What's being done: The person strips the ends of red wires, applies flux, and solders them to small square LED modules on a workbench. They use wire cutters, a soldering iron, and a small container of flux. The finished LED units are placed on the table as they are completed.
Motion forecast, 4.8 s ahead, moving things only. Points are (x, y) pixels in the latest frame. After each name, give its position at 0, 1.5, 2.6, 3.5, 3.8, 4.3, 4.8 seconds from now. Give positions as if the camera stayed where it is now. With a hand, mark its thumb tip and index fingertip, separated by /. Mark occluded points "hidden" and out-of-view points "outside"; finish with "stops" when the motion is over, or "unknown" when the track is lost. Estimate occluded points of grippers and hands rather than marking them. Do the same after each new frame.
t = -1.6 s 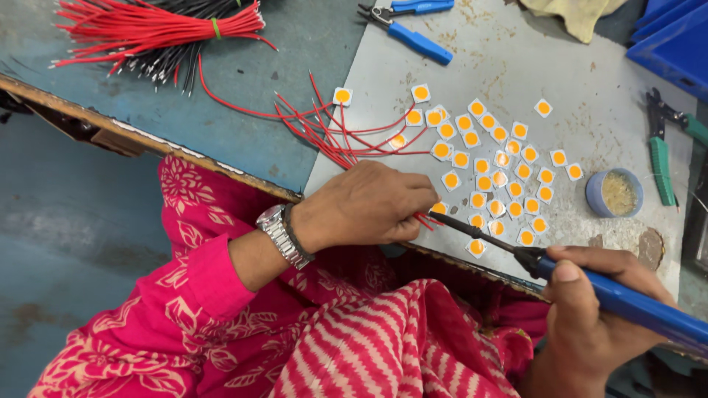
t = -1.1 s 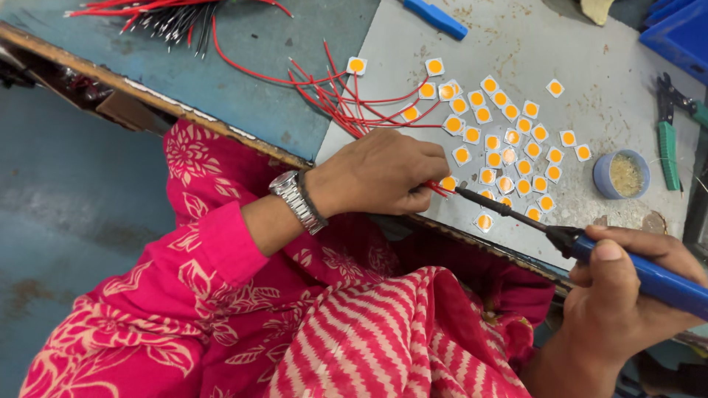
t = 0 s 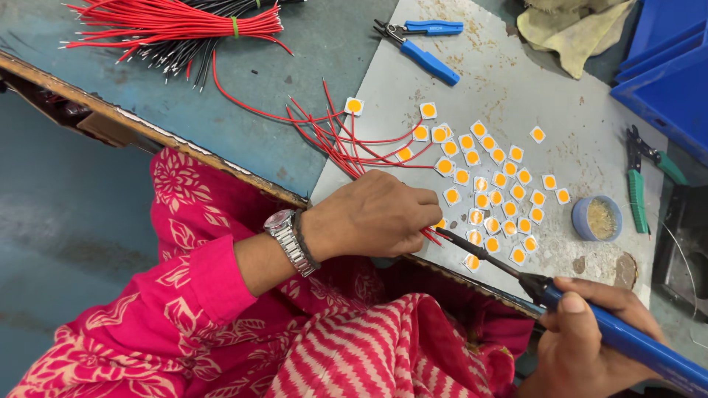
blue soldering iron: (570, 304) (563, 302) (566, 300) (500, 186) (496, 188) stops
small bunch of red wires: (365, 180) (372, 183) (371, 179) (350, 159) (360, 155) (361, 164) (364, 163)
square yellow-and-white LED module: (439, 223) (439, 223) (439, 223) (448, 202) (448, 202) (444, 207) (446, 207)
left hand: (418, 235)/(414, 222) (422, 239)/(424, 220) (422, 234)/(425, 218) (419, 180)/(415, 159) (425, 177)/(424, 164) (426, 192)/(418, 176) (424, 192)/(415, 176)
right hand: (573, 294)/(586, 298) (554, 286)/(561, 285) (568, 291)/(585, 291) (460, 212)/(490, 189) (451, 212)/(488, 189) (442, 214)/(487, 192) (443, 216)/(486, 193)

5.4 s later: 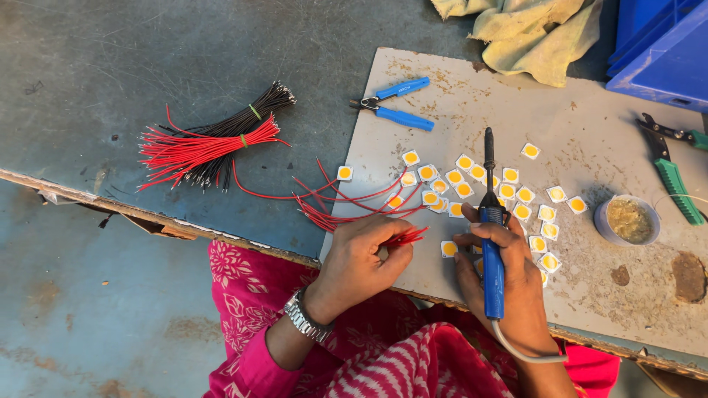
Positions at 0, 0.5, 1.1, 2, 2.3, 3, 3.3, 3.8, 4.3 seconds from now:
blue soldering iron: (491, 224) (492, 224) (492, 226) (493, 223) (491, 230) (492, 228) (492, 227) (492, 230) (621, 288)
small bunch of red wires: (354, 229) (360, 227) (360, 229) (358, 226) (354, 232) (353, 232) (357, 232) (369, 237) (372, 236)
left hand: (406, 244)/(408, 231) (417, 236)/(420, 222) (408, 250)/(410, 240) (413, 239)/(411, 235) (402, 249)/(413, 235) (406, 261)/(406, 252) (416, 255)/(422, 239) (424, 273)/(418, 262) (427, 267)/(439, 251)
right hand: (456, 256)/(479, 229) (458, 253)/(477, 229) (459, 255)/(480, 230) (460, 253)/(481, 228) (459, 260)/(479, 236) (457, 258)/(479, 233) (457, 259)/(479, 234) (457, 263)/(482, 236) (605, 313)/(622, 280)

